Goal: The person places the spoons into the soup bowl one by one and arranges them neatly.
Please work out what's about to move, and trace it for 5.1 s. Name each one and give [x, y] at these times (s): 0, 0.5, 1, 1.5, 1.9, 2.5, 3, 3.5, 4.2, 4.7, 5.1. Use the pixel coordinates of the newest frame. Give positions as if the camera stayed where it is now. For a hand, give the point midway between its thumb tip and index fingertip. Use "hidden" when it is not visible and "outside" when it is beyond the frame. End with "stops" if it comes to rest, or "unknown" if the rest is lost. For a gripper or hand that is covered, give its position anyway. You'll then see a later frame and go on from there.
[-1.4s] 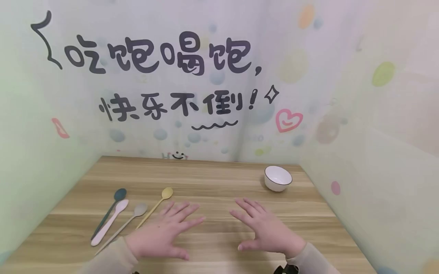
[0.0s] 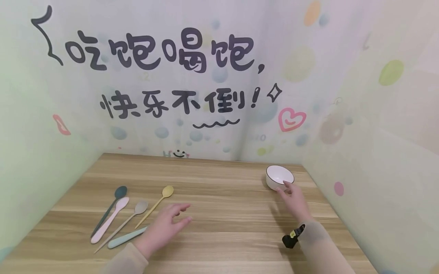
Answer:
white bowl with dark rim: [280, 177] [280, 177] [280, 178] [280, 178] [279, 177] [276, 178] [272, 179] [265, 182] [251, 187] [240, 191] [234, 193]
left hand: [191, 211] [175, 212] [152, 223] [141, 231] stops
right hand: [279, 185] [288, 181] [289, 181] [286, 180] [287, 180] [284, 181] [281, 182] [273, 183] [260, 187] [250, 190] [244, 193]

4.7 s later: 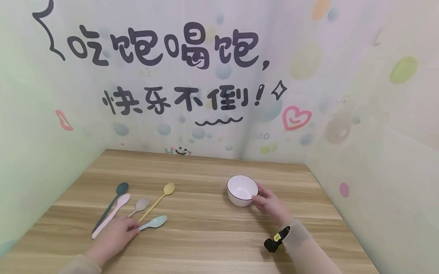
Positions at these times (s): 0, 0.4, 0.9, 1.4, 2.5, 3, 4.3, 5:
white bowl with dark rim: [242, 190] [236, 193] [224, 198] [214, 203] [211, 207] stops
left hand: [141, 229] [141, 229] [141, 229] [141, 229] [141, 229] [141, 229] [129, 234] [130, 234]
right hand: [252, 190] [246, 192] [235, 196] [226, 201] [223, 204] [221, 206] [220, 210] [220, 210]

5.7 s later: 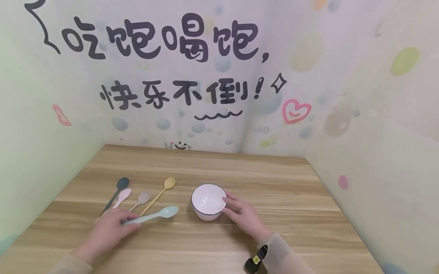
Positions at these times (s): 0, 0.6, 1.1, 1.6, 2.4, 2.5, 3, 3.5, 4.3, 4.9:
light blue spoon: [148, 218] [160, 206] [166, 200] [172, 194] [186, 187] [187, 187] [194, 188] [197, 188] [200, 191] [202, 192]
left hand: [141, 223] [154, 209] [161, 202] [168, 196] [180, 187] [182, 187] [188, 185] [191, 184] [194, 186] [195, 187]

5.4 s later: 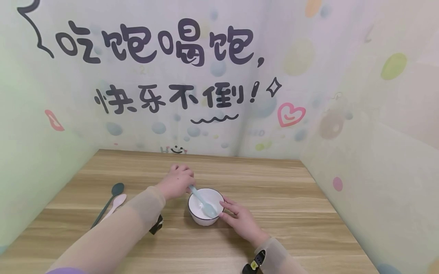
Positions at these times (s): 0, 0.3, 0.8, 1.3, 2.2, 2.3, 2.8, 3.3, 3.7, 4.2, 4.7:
left hand: [192, 191] [192, 189] [191, 188] [188, 184] [181, 181] [181, 180] [172, 179] [164, 181] [159, 186] [154, 192] [150, 198]

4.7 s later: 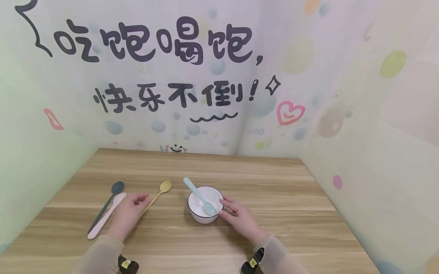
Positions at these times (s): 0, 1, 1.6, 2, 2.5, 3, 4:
left hand: [149, 196] [148, 206] [149, 210] stops

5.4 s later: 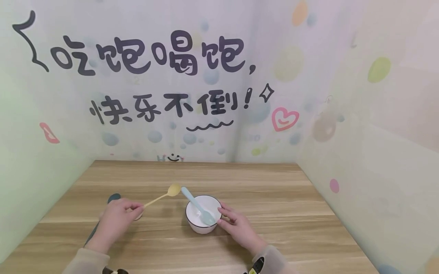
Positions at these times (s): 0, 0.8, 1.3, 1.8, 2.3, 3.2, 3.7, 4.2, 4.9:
yellow spoon: [154, 201] [166, 201] [173, 206] [181, 207] [189, 209] [193, 208] stops
left hand: [145, 207] [155, 204] [163, 206] [172, 206] [181, 207] [186, 205] [186, 204] [187, 202] [187, 199]

